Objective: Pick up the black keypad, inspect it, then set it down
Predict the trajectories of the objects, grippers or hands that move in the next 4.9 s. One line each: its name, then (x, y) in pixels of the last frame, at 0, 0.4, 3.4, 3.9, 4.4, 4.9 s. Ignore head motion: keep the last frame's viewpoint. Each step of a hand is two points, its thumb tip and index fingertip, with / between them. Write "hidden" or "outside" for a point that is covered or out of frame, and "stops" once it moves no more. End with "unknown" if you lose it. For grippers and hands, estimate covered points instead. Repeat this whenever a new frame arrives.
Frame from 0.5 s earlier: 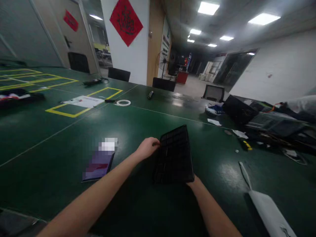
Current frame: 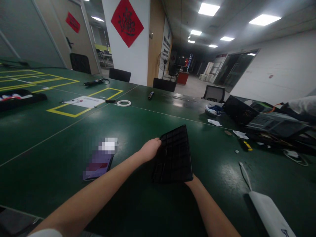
black keypad: (173, 156) (173, 157) (171, 155) (143, 135) (124, 120) (124, 120)
left hand: (157, 146)/(160, 149) (161, 148)/(163, 150) (164, 156)/(163, 151) unknown
right hand: (177, 154)/(173, 152) (178, 154)/(172, 155) (176, 154)/(171, 155) (216, 148)/(217, 144) (215, 150)/(218, 146) (216, 150)/(218, 147)

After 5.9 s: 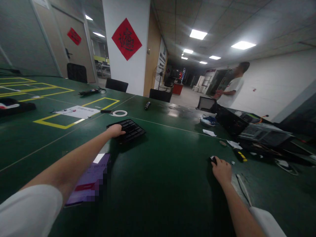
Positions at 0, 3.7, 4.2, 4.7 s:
black keypad: (127, 131) (179, 168) stops
left hand: (128, 132)/(124, 132) (168, 163)/(169, 163) (166, 157)/(166, 159) (170, 166)/(168, 160)

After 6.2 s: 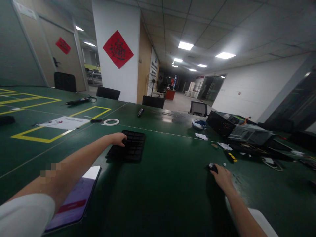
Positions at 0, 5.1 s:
black keypad: (128, 145) (171, 175)
left hand: (123, 146)/(126, 142) (162, 169)/(162, 166)

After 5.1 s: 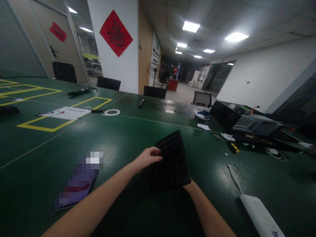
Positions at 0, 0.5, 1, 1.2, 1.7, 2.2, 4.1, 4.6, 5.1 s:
black keypad: (170, 163) (166, 153) (118, 130) (120, 130) (120, 130) (120, 130) (171, 166) stops
left hand: (161, 158)/(161, 155) (156, 155)/(157, 148) (116, 131)/(111, 132) (116, 127)/(111, 130) (100, 135)/(99, 130) (96, 126)/(100, 129) (167, 171)/(167, 156) (157, 152)/(157, 155) (161, 157)/(161, 156)

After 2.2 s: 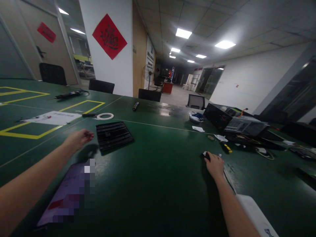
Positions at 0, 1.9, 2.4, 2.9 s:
black keypad: (114, 135) (167, 171) stops
left hand: (88, 132)/(92, 135) (163, 177)/(162, 161) (152, 157)/(152, 160) (156, 162)/(156, 161)

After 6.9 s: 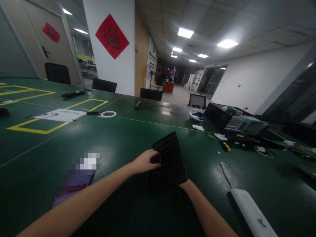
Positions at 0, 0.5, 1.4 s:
black keypad: (168, 163) (124, 129) (118, 133)
left hand: (160, 166)/(161, 157) (123, 132)/(117, 134) (84, 135)/(86, 128)

